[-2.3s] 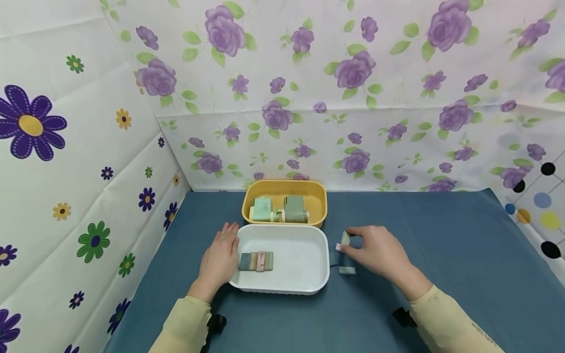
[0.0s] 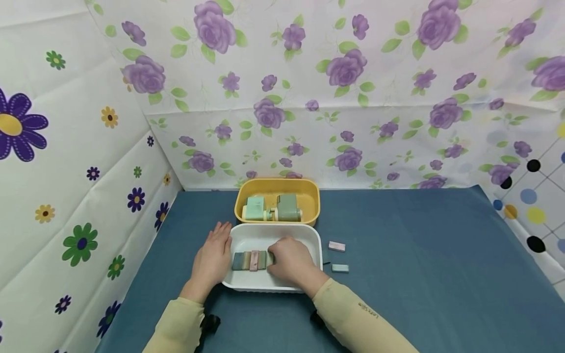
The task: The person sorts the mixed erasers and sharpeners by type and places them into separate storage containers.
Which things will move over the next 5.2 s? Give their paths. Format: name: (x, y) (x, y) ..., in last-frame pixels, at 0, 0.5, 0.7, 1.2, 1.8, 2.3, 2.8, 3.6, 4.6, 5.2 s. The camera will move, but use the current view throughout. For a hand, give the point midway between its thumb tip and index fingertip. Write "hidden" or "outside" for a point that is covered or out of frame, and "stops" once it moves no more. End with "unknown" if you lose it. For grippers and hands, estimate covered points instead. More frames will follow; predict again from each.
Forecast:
right hand: (269, 261) (268, 262) (268, 262) (269, 249) (273, 241) (279, 237) (287, 235) (310, 230) (331, 234) (338, 238)

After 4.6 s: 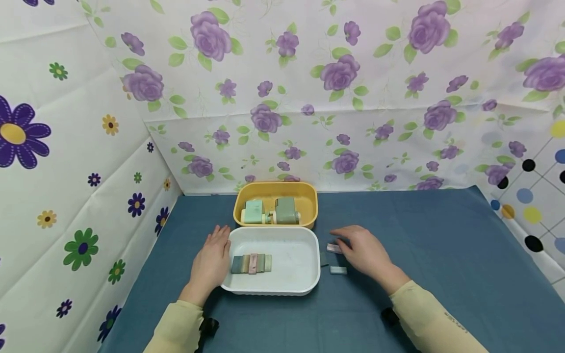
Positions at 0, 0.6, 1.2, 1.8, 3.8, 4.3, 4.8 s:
right hand: (329, 235) (335, 239) (335, 242) (330, 245) (333, 251) stops

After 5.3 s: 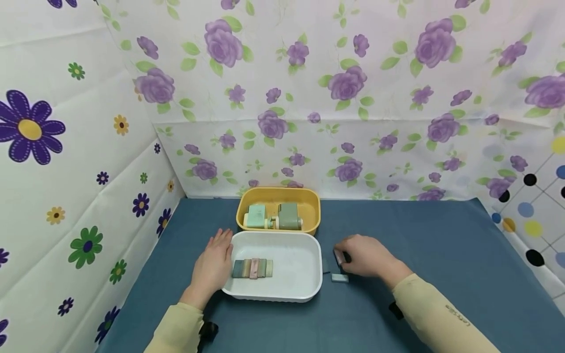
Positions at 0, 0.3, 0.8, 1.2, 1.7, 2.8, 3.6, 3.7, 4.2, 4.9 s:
pink eraser: (338, 256) (338, 249) (335, 244) (333, 242) (334, 242) (321, 244) (302, 255) (297, 255) (282, 260) (277, 266)
right hand: (337, 259) (331, 247) (328, 241) (327, 241) (327, 240) (314, 243) (295, 252) (291, 254) (277, 258) (274, 263)

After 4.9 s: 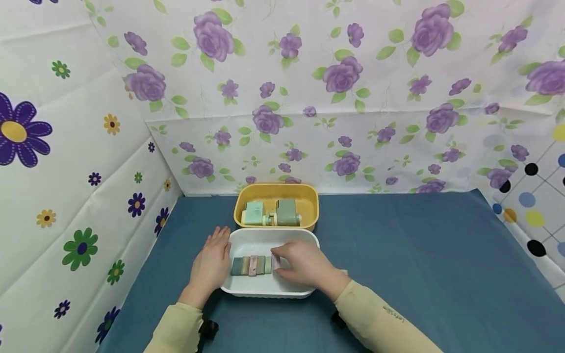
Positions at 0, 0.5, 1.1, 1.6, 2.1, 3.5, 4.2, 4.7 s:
right hand: (272, 260) (276, 269) (275, 267) (274, 266) (274, 267) (276, 249) (299, 241) (319, 239)

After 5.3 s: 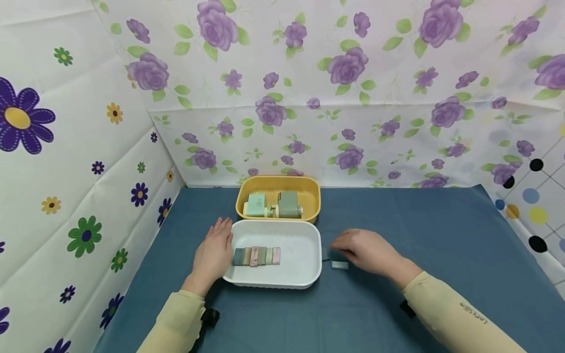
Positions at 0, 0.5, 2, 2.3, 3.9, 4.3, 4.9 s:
light blue eraser: (340, 265) (339, 265) (345, 265) (343, 264) (322, 243) (318, 244) (297, 252)
right hand: (330, 248) (332, 261) (339, 263) (337, 261) (318, 242) (313, 244) (293, 251)

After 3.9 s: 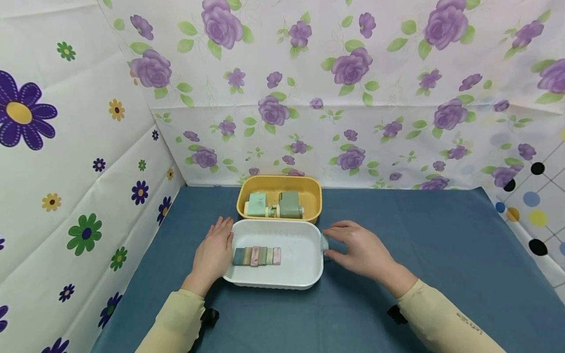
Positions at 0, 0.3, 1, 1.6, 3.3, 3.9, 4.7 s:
light blue eraser: (324, 243) (319, 244) (299, 252) (285, 256) stops
right hand: (319, 243) (315, 244) (295, 252) (282, 256) (281, 259) (280, 256) (292, 231)

